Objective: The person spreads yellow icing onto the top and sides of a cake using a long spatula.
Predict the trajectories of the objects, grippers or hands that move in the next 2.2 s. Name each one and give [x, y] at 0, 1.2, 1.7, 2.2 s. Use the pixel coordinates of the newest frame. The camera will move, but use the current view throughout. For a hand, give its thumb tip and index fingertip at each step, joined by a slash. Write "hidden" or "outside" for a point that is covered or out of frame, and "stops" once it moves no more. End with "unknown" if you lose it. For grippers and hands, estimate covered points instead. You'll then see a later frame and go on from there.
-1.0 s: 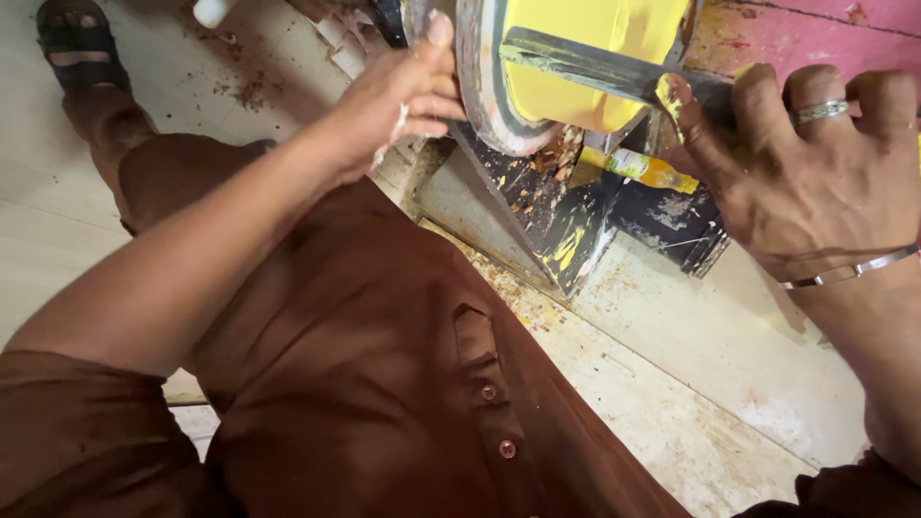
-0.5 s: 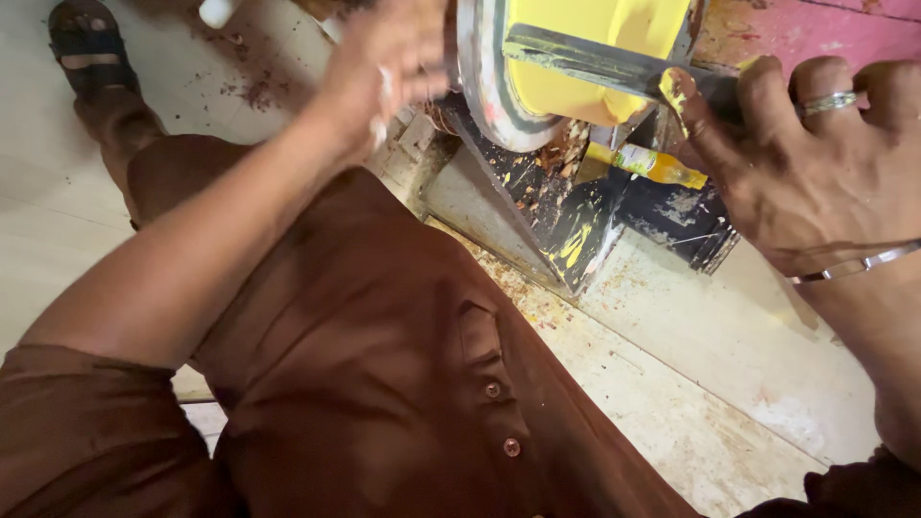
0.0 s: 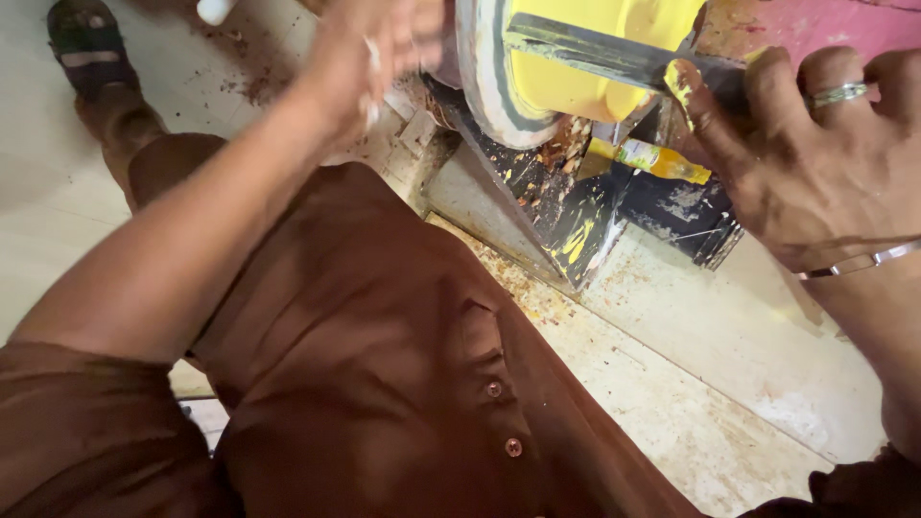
long metal icing spatula: [653, 69] [646, 72] [643, 70] [638, 115]
left hand: outside/[437, 3] outside/[451, 19] outside/[441, 21] outside
right hand: [708, 149]/[695, 69] [722, 137]/[692, 86] [721, 143]/[692, 87] [716, 163]/[682, 115]

